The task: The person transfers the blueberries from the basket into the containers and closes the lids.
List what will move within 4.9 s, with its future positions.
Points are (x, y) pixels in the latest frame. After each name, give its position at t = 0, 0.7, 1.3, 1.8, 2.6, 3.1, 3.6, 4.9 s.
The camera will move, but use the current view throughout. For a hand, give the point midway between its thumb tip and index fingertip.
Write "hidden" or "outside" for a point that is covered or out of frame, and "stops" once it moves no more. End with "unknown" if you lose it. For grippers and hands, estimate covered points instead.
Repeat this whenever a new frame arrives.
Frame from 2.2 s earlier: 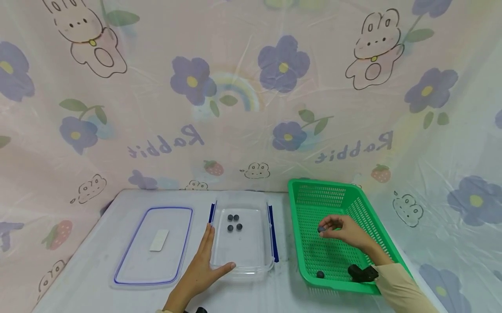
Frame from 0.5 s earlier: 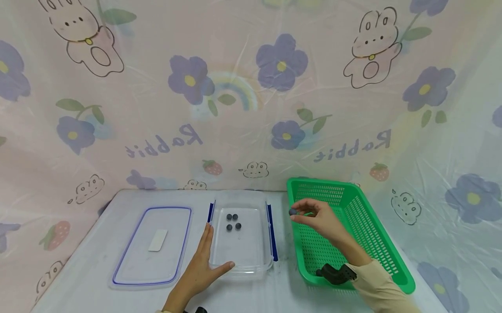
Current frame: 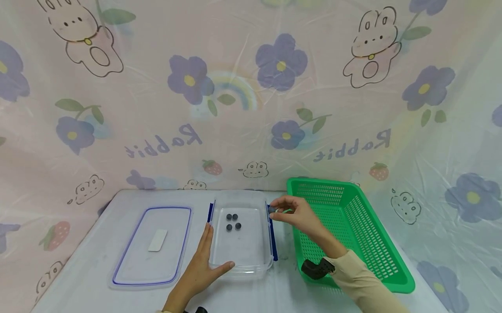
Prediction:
blueberry: (271, 210) (248, 212) (236, 212) (227, 217) (222, 223) (221, 224) (222, 227) (223, 230)
right hand: (273, 212) (249, 216) (237, 215) (228, 221) (224, 227) (223, 227) (224, 231) (222, 223)

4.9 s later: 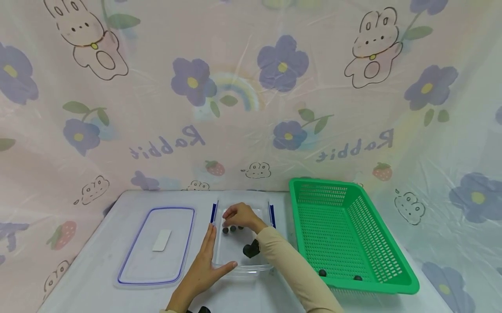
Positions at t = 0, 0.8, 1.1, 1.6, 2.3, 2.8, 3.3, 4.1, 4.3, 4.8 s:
right hand: (225, 223) (228, 211) (236, 212) (272, 204) (314, 224) (316, 241) (319, 262) (324, 274) (327, 277) (329, 279)

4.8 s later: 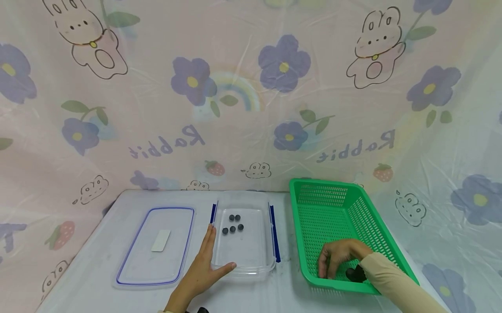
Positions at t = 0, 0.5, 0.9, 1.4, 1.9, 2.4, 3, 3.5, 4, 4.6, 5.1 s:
blueberry: (324, 276) (323, 271) (319, 262) (315, 250) (319, 225) (320, 213) (307, 208) (292, 207) (269, 213) (239, 214) (230, 210)
right hand: (329, 280) (324, 273) (321, 265) (319, 254) (323, 228) (324, 215) (312, 210) (295, 210) (271, 217) (240, 215) (230, 212)

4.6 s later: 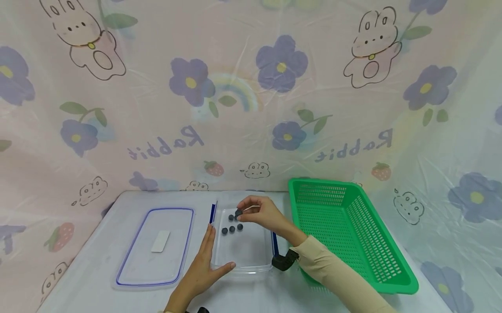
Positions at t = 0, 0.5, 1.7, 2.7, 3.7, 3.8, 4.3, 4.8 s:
blueberry: (238, 213) (229, 209) (224, 221) (222, 226) stops
right hand: (239, 215) (229, 211) (225, 224) (226, 215) (237, 201) (241, 199) (277, 187) (309, 210)

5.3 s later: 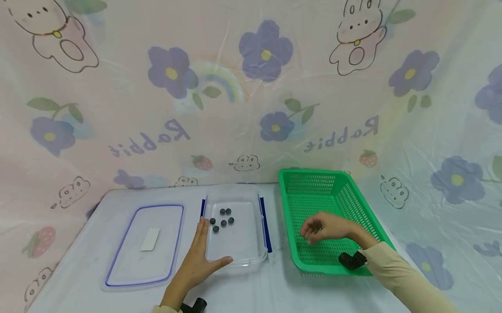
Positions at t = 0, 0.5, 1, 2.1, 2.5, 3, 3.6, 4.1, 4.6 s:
blueberry: (346, 264) (346, 264) (346, 264) hidden hidden hidden hidden (326, 245) (319, 237)
right hand: (308, 243) (317, 252) (321, 266) (339, 269) (350, 267) (362, 268) (355, 267) (330, 252) (323, 241)

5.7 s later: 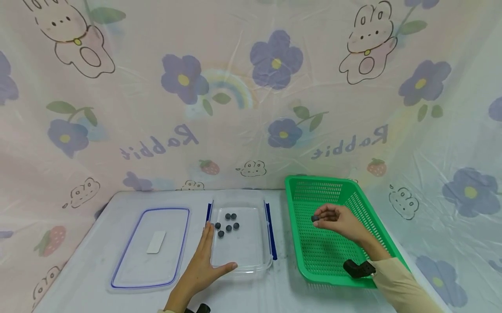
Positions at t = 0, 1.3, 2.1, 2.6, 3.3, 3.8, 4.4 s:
blueberry: (315, 218) (253, 201) (226, 198) (225, 203) (222, 214) (222, 217) (222, 218)
right hand: (319, 222) (254, 204) (227, 201) (226, 206) (223, 216) (224, 218) (221, 202)

